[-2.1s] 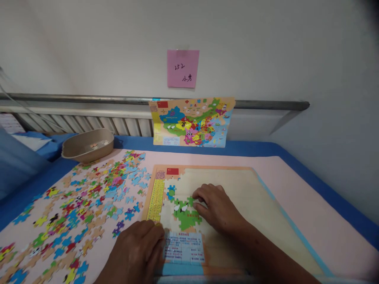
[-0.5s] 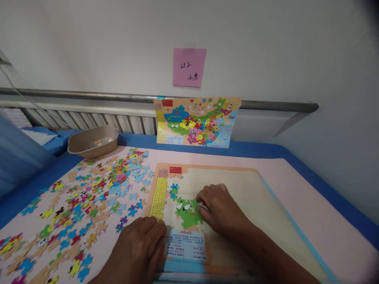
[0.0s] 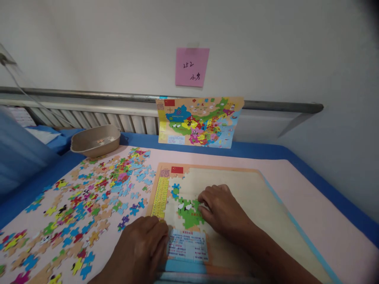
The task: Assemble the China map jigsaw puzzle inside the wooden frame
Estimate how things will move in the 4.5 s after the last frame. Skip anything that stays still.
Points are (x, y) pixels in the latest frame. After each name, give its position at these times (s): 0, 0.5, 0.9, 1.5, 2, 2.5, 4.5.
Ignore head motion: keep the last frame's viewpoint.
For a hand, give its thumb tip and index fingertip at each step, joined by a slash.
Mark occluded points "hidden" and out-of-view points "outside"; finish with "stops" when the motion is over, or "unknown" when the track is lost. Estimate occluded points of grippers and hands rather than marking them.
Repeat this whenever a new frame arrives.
green jigsaw piece: (196, 204) (196, 202) (196, 201) (200, 201) (195, 206) (180, 215) (172, 217)
left hand: (163, 233)/(165, 244) (164, 232)/(166, 243) (161, 230)/(163, 241) (167, 217)/(171, 224) (165, 220)/(171, 225) (175, 225)/(173, 228) (170, 215)/(167, 215)
right hand: (203, 206)/(201, 206) (202, 204)/(202, 206) (201, 201)/(201, 203) (205, 200)/(205, 203) (200, 205)/(199, 209) (186, 221)/(184, 228) (186, 217)/(183, 215)

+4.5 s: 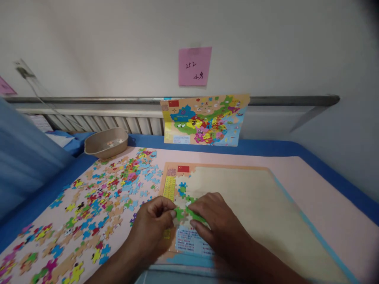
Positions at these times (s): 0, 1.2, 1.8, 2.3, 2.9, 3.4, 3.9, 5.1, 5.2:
green jigsaw piece: (179, 214) (204, 193) (201, 197) (201, 198) (201, 198) (201, 194) (207, 200) (194, 215) (187, 221)
left hand: (178, 212)/(175, 212) (164, 214)/(170, 219) (167, 220)/(174, 223) (168, 222)/(176, 223) (170, 223)/(176, 227) (171, 223)/(176, 227) (169, 224)/(172, 229) (171, 227)/(177, 231) (175, 231)/(179, 234)
right hand: (193, 214)/(190, 212) (209, 195)/(206, 194) (206, 199)/(204, 198) (207, 200)/(205, 199) (206, 200)/(205, 199) (206, 196)/(205, 196) (211, 202)/(214, 202) (197, 215)/(202, 217) (190, 222)/(196, 226)

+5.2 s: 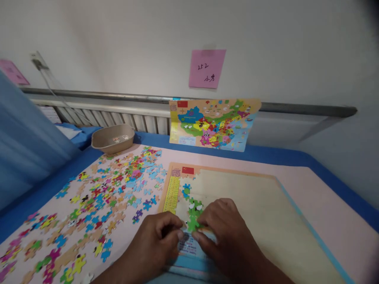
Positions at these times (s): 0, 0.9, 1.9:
left hand: (179, 232)/(183, 236) (174, 227)/(175, 233) (156, 213)/(158, 220)
right hand: (196, 225)/(201, 229) (204, 206)/(203, 212) (214, 196)/(212, 201)

